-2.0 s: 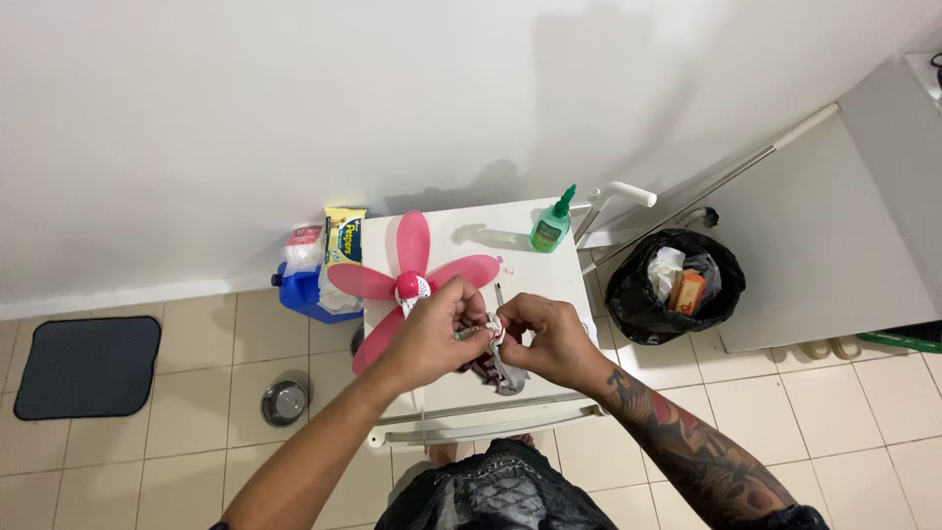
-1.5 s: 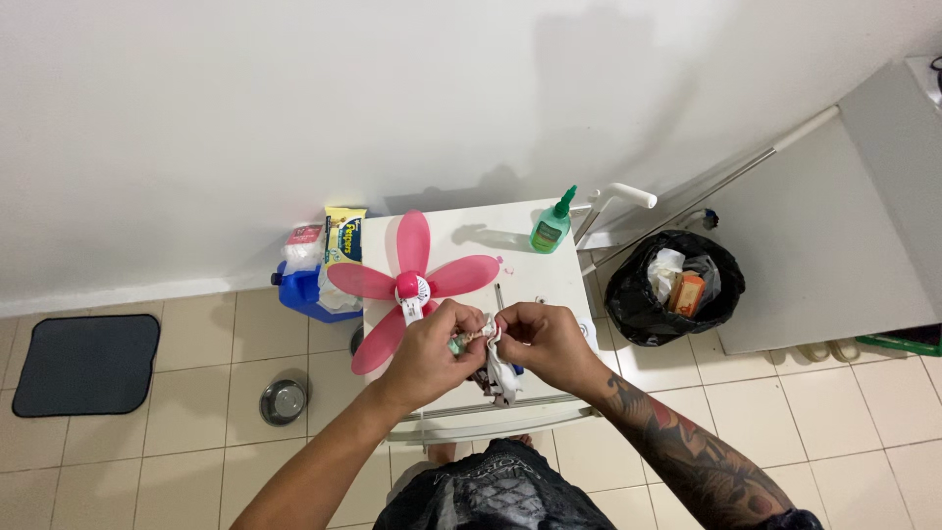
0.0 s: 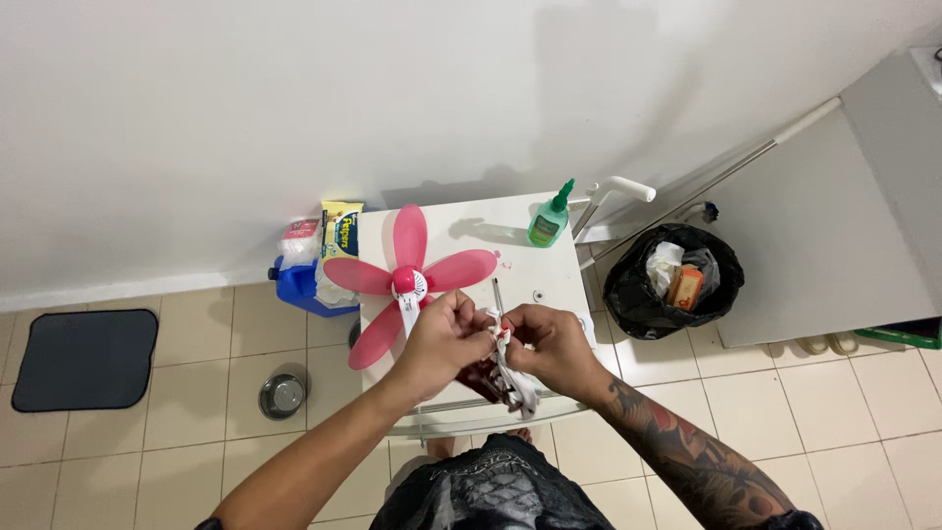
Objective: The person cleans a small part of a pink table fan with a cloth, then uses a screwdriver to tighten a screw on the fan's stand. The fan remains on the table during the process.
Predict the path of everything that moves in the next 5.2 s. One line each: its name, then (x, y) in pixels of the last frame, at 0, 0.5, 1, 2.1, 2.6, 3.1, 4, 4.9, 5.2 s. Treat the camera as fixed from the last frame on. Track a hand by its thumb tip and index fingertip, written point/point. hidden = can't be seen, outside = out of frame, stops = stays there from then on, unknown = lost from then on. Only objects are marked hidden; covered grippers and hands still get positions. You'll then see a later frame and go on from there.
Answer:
patterned cleaning cloth: (503, 374) (501, 366) (506, 366) (497, 359) (496, 347) (515, 283) (486, 301) (479, 319) (479, 319)
left hand: (493, 335)/(470, 321) (493, 354)/(484, 335) (494, 351)/(471, 334) (486, 338)/(481, 325) (495, 347)/(499, 327) (517, 290)/(511, 272) (486, 310)/(483, 300) (482, 321)/(477, 310) (489, 323)/(482, 314)
right hand: (506, 347)/(499, 334) (505, 346)/(499, 345) (508, 352)/(498, 341) (516, 352)/(510, 341) (511, 339)/(504, 329) (524, 280)/(511, 277) (498, 289)/(480, 296) (493, 317)/(490, 307) (499, 319)/(498, 310)

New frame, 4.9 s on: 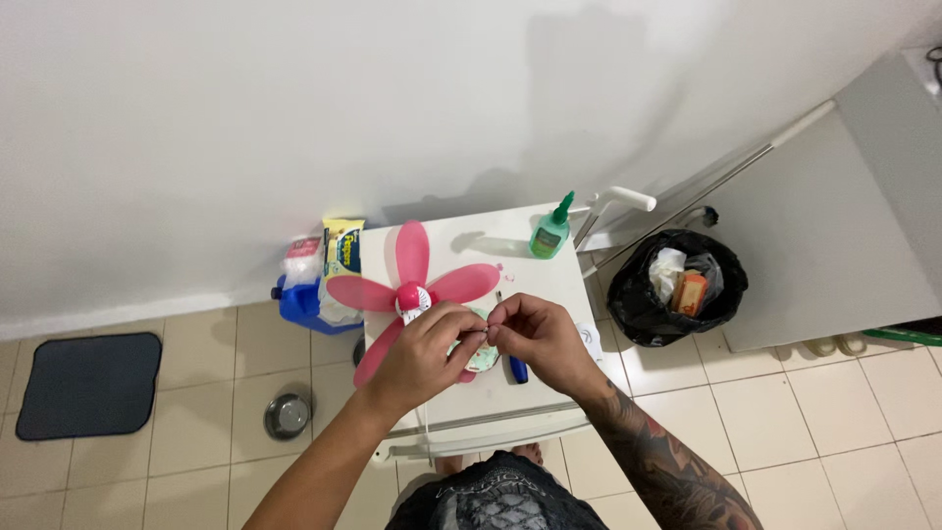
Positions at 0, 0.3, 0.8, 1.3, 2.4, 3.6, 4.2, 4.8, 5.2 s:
small metal screw: (487, 330) (493, 332) (492, 341) (490, 346) (493, 350) (500, 324) (502, 321) (502, 317) (494, 310)
left hand: (483, 338)/(478, 328) (491, 341)/(483, 332) (484, 352)/(483, 342) (488, 350)/(485, 342) (493, 360)/(488, 350) (499, 326)/(497, 322) (496, 312)/(495, 328) (497, 318)/(491, 312) (492, 314)/(487, 308)
right hand: (495, 332)/(491, 323) (501, 335)/(499, 326) (498, 346)/(499, 337) (498, 356)/(502, 347) (504, 365)/(511, 356) (506, 334)/(517, 324) (509, 332)/(518, 320) (509, 319)/(511, 311) (502, 310)/(499, 320)

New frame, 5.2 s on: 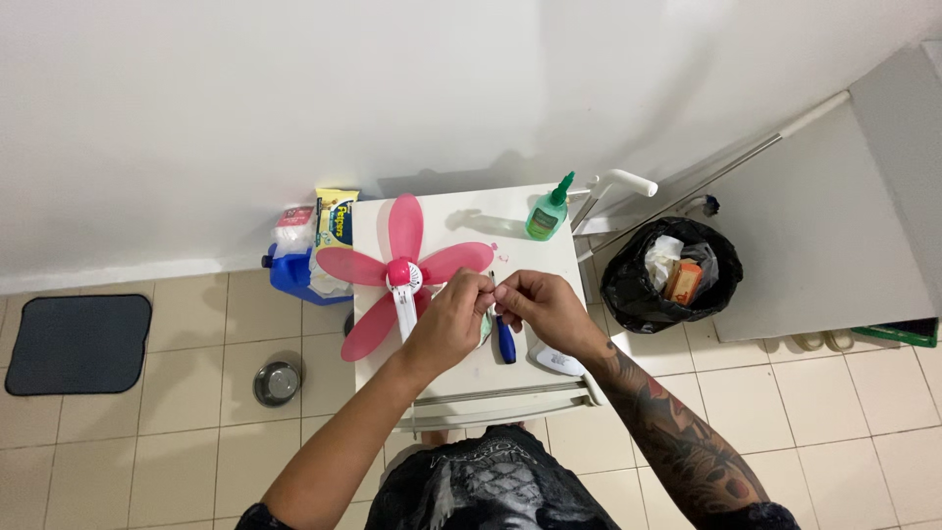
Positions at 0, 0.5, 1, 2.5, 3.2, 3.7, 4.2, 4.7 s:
left hand: (491, 295)/(487, 288) (486, 286)/(493, 289) (482, 280)/(480, 299) (493, 291)/(503, 308) (499, 291)/(509, 302) (489, 283)/(495, 294) stops
right hand: (501, 291)/(498, 301) (492, 296)/(494, 287) (487, 294)/(492, 287) (509, 304)/(510, 294) (512, 302)/(513, 293) (505, 293)/(503, 287) stops

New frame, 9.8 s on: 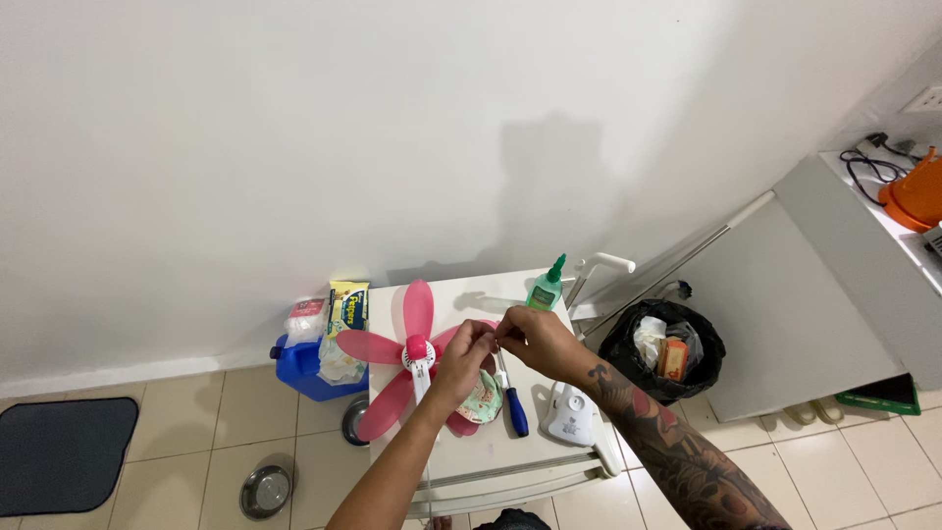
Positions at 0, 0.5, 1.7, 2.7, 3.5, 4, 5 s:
small metal screw: (495, 337) (488, 333) (495, 332) (517, 352) (515, 370) (513, 366) (537, 384)
left hand: (488, 333)/(494, 339) (484, 324)/(482, 335) (490, 323)/(484, 333) (516, 335)/(515, 354) (510, 364)/(502, 381) (501, 360)/(499, 375) (492, 355)/(483, 359)
right hand: (501, 340)/(505, 334) (492, 337)/(497, 337) (495, 334)/(503, 329) (541, 359)/(528, 351) (524, 379)/(526, 373) (529, 377)/(527, 367) (543, 383)/(539, 379)

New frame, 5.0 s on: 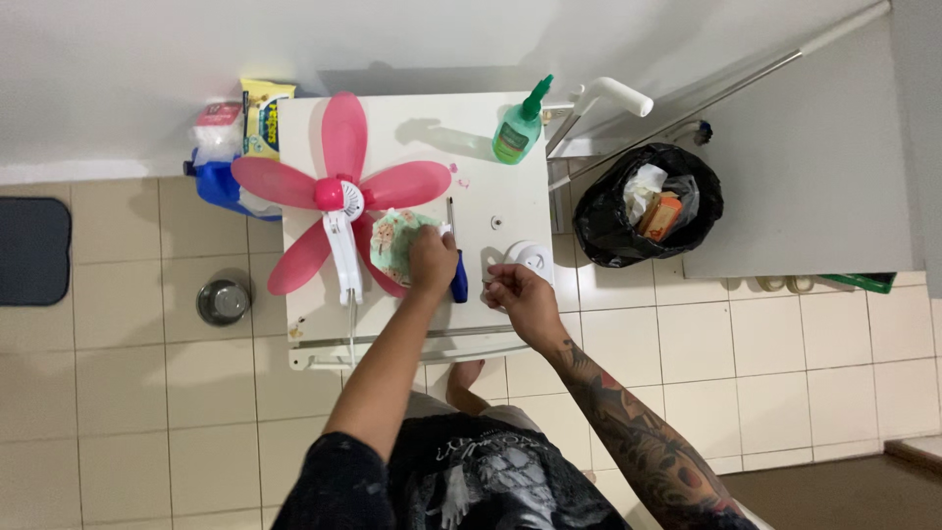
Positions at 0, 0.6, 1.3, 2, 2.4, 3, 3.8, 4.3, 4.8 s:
small metal screw: (487, 281) (390, 296) (378, 297) (377, 297) (377, 296) (380, 296) (374, 293) stops
small white plastic knob: (445, 230) (342, 307) (355, 306) (355, 308) (357, 307) (360, 307) (361, 307) (358, 299) (357, 298)
left hand: (449, 234)/(438, 237) (353, 313)/(343, 315) (362, 309)/(363, 313) (366, 317)/(357, 317) (371, 311)/(357, 314) (374, 309)/(360, 314) (375, 313)/(361, 316) (370, 306)/(356, 311) (371, 304)/(356, 308)
right hand: (494, 282)/(491, 276) (392, 292)/(393, 299) (390, 280)/(385, 283) (391, 283)/(381, 286) (391, 283)/(379, 285) (390, 284)/(383, 289) (383, 284)/(376, 287) (383, 279)/(378, 284) (387, 277)/(379, 283)

